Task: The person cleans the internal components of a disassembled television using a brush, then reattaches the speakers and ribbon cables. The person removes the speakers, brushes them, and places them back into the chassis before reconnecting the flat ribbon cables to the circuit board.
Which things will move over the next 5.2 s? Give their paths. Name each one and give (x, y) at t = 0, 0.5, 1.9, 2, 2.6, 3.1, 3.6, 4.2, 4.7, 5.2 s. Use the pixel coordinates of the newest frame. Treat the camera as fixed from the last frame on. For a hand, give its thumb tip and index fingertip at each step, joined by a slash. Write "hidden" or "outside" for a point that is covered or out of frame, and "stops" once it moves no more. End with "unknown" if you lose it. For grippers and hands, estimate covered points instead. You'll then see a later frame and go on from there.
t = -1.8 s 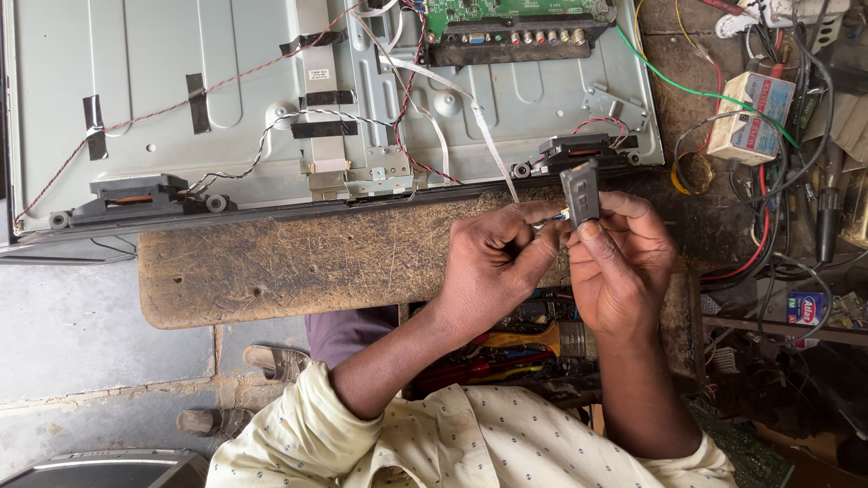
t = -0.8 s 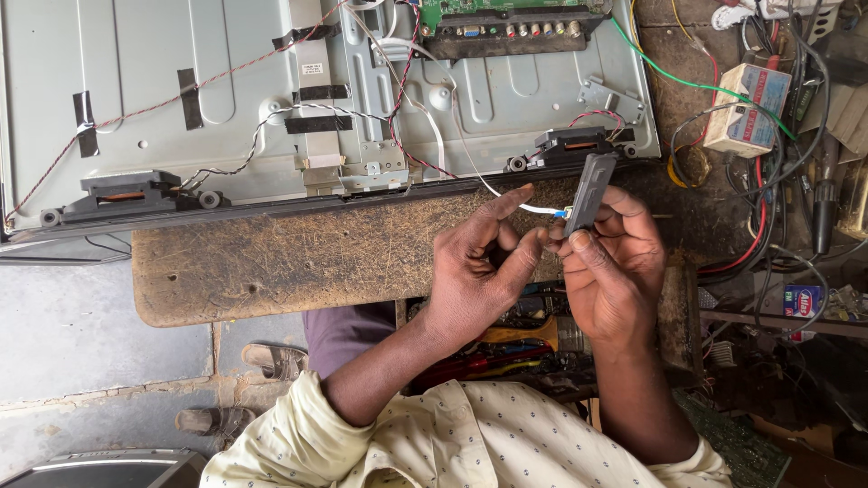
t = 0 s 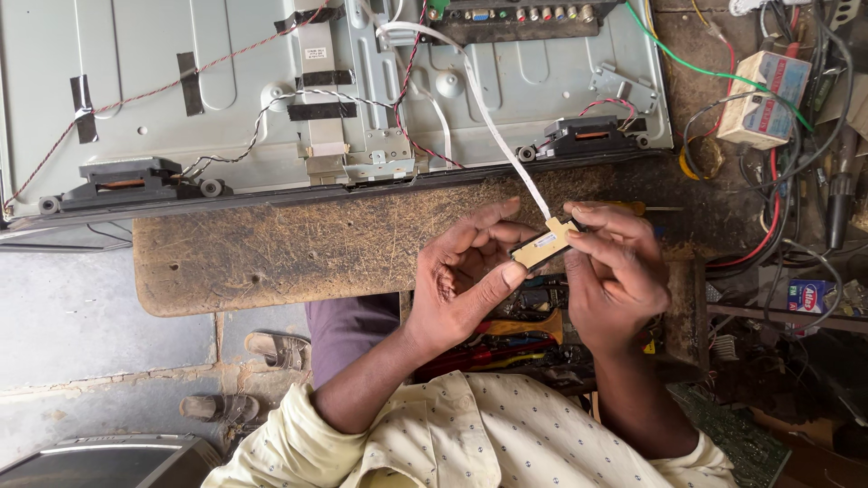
black button panel with small circuit board: (544, 245) (542, 248) (548, 243) (547, 243) (552, 243) (682, 96) (660, 54) (637, 99) stops
white flat ribbon cable: (479, 100) (481, 107) (503, 99) (503, 98) (495, 99) (527, 123) (518, 97) (519, 88) (520, 76) (515, 83)
left hand: (515, 269)/(513, 205) (515, 267)/(521, 237) (505, 248)/(524, 229) (506, 249)/(525, 229) (512, 252)/(527, 229) (510, 240)/(517, 213) (521, 244)/(527, 215) (524, 249)/(527, 220) stops
right hand: (563, 237)/(570, 235) (556, 238)/(560, 237) (571, 238)/(595, 232) (570, 238)/(587, 234) (573, 233)/(570, 233) (681, 122)/(690, 101) (676, 65)/(671, 43) (655, 95)/(644, 81) (637, 116)/(638, 82) (655, 129)/(637, 93)

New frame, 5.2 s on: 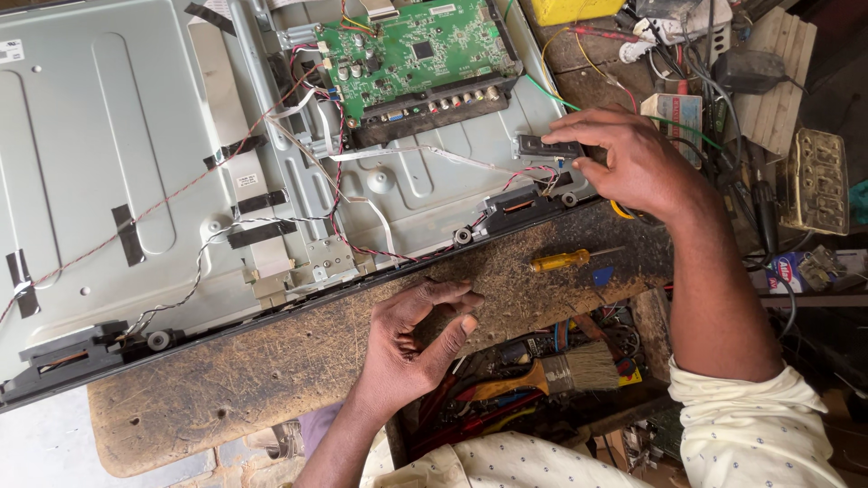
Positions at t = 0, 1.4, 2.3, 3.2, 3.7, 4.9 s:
black button panel with small circuit board: (551, 148) (586, 55) (546, 67) (543, 74) stops
white flat ribbon cable: (437, 152) (512, 89) (381, 135) (376, 124) (375, 131) (379, 124)
small metal mounting bracket: (522, 149) (576, 39) (533, 43) (535, 56) (533, 62) (554, 52)
left hand: (472, 323)/(469, 293) (526, 136)/(492, 109) (535, 57)/(527, 41) (528, 61)/(530, 68) (526, 62)/(528, 69) (548, 82)/(545, 76)
right hand: (574, 168)/(549, 140) (571, 101)/(602, 50) (560, 92)/(564, 59) (560, 95)/(563, 58) (555, 100)/(562, 58) (551, 98)/(558, 63)

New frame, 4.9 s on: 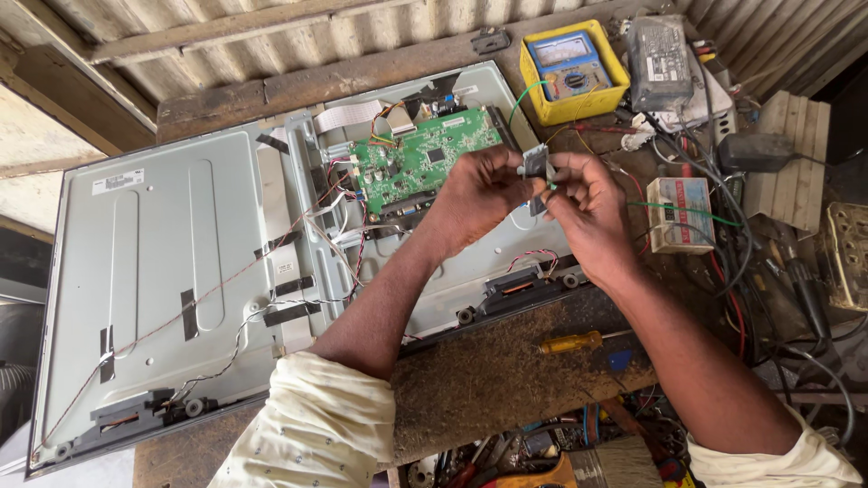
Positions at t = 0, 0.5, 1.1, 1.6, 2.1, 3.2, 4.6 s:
white flat ribbon cable: (393, 226) (396, 221) (405, 217) (406, 217) (410, 209) (417, 200) (415, 203)
small metal mounting bracket: (534, 164) (545, 162) (553, 168) stops
left hand: (537, 185)/(534, 180) (540, 191)/(541, 186) (542, 193)/(551, 174) stops

